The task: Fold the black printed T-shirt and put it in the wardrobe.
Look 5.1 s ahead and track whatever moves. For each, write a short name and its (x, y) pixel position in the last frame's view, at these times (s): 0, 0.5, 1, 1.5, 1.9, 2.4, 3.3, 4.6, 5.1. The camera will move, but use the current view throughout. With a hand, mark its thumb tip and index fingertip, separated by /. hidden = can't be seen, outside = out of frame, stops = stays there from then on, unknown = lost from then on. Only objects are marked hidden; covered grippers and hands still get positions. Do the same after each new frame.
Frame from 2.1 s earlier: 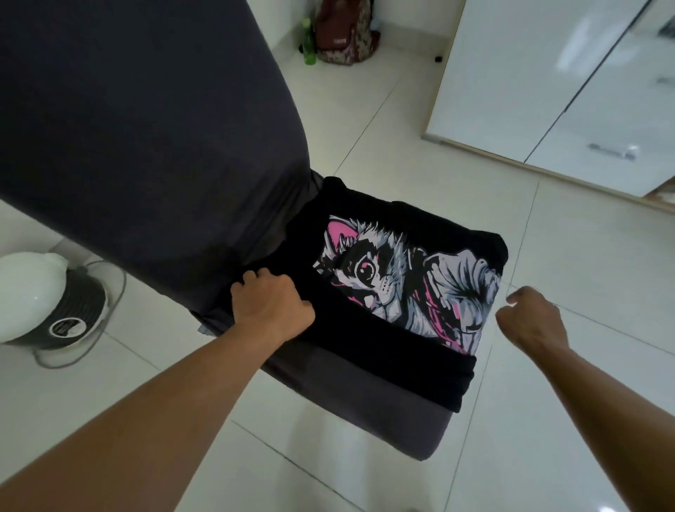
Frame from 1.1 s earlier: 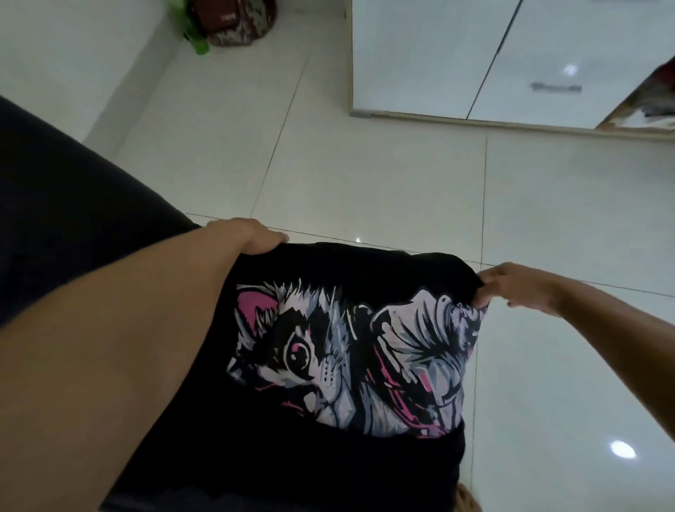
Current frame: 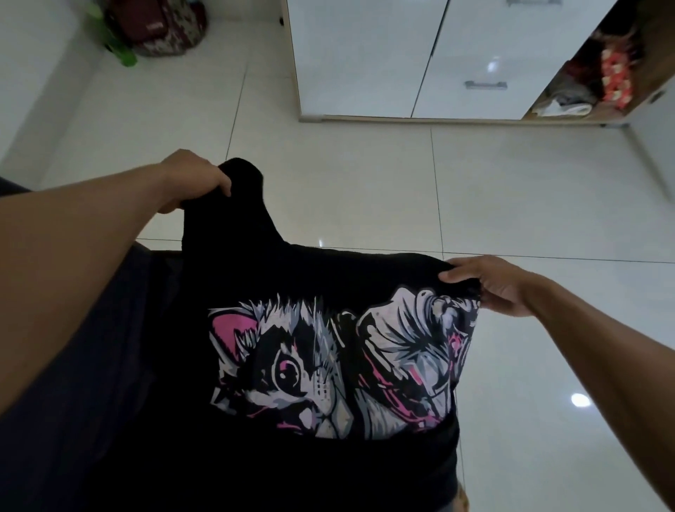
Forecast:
black printed T-shirt: (316, 364) (318, 361) (323, 369) (320, 418) (313, 430) (313, 441) (328, 412) (313, 430) (329, 418)
left hand: (230, 193)/(225, 188) (215, 186)/(213, 170) (212, 188)/(203, 175) (135, 320)/(143, 313) (123, 391)/(142, 363) (128, 492)/(159, 478) (226, 357)/(207, 354) (437, 465)/(395, 460) (462, 476)/(463, 492)
right hand: (443, 281)/(434, 279) (471, 293)/(473, 293) (486, 307)/(510, 299) (522, 380)/(536, 388) (536, 426)/(510, 392) (549, 444)/(524, 416) (478, 443)/(460, 415) (433, 358)/(424, 333) (456, 375)/(443, 335)

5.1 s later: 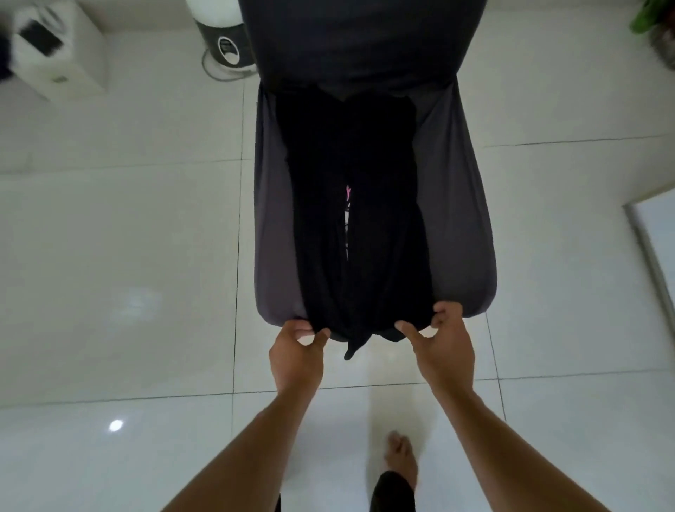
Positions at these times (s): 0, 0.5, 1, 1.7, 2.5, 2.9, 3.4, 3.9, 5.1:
black printed T-shirt: (356, 216) (358, 239) (359, 241) (362, 292) (353, 240) (360, 197) (357, 183) (356, 176) (356, 177)
left hand: (324, 327)/(314, 327) (332, 343)/(321, 337) (322, 357)/(322, 346) (328, 404)/(302, 390) (295, 249)/(306, 261) (298, 154)/(313, 164) (317, 111)/(307, 126) (305, 119)/(281, 125) (378, 81)/(360, 104)
right hand: (398, 321)/(430, 311) (391, 344)/(401, 328) (396, 352)/(394, 346) (414, 387)/(416, 372) (412, 251)/(405, 268) (395, 148)/(386, 144) (386, 113)/(396, 111) (391, 113)/(421, 100) (389, 116)/(390, 93)

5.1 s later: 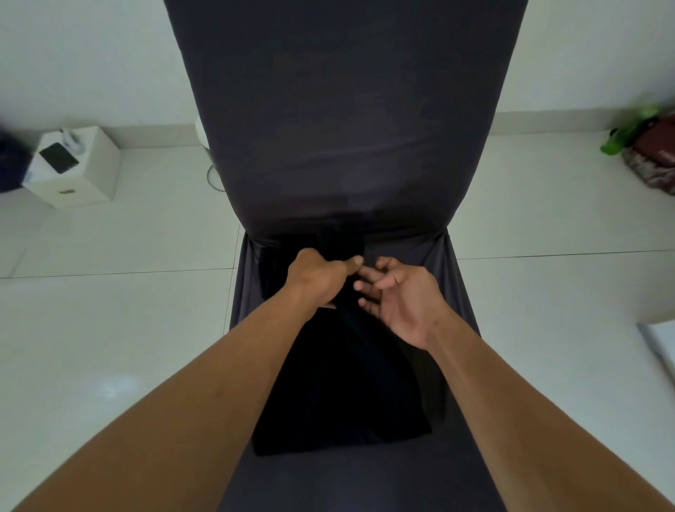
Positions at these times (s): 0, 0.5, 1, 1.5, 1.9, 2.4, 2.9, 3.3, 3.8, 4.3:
black printed T-shirt: (340, 359) (319, 324) (357, 206) hidden hidden hidden hidden hidden hidden hidden
left hand: (365, 254)/(347, 269) (302, 244)/(323, 251) (260, 76)/(305, 98) unknown
right hand: (377, 291)/(377, 270) (343, 271)/(348, 227) (476, 123)/(441, 99) unknown

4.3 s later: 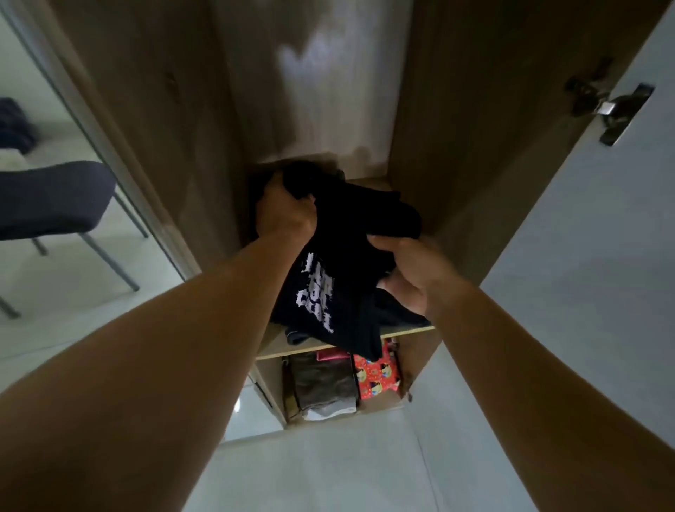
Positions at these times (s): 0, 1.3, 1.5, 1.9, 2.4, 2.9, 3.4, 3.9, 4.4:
black printed T-shirt: (340, 262) (344, 280) (343, 281) (343, 272) (339, 275) (342, 276) (343, 276) (349, 280) (384, 307)
left hand: (306, 193)/(295, 180) (292, 284)/(264, 278) (293, 284)/(278, 292) (288, 249)/(270, 241) (288, 263)/(278, 253) (302, 277)/(276, 258) (325, 280)/(313, 260) (324, 284)/(315, 266) (409, 234)/(402, 197)
right hand: (366, 241)/(365, 227) (376, 271)/(408, 252) (375, 271)/(406, 264) (384, 260)/(401, 259) (379, 258)/(390, 259) (385, 263)/(407, 248) (362, 266)/(367, 246) (382, 265)/(389, 246) (514, 243)/(526, 191)

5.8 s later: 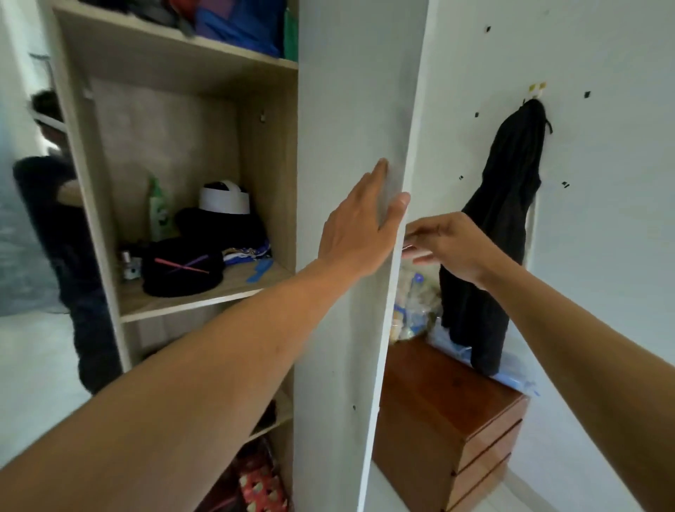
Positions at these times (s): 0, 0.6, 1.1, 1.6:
white wardrobe door: (348, 259) (231, 243) (214, 232) (226, 229)
left hand: (402, 191)/(381, 156) (166, 187)/(139, 139) (112, 233)/(112, 182) (127, 238)/(113, 187)
right hand: (414, 242)/(395, 239) (215, 242)/(226, 190) (194, 233)/(186, 186) (201, 232)/(186, 191)

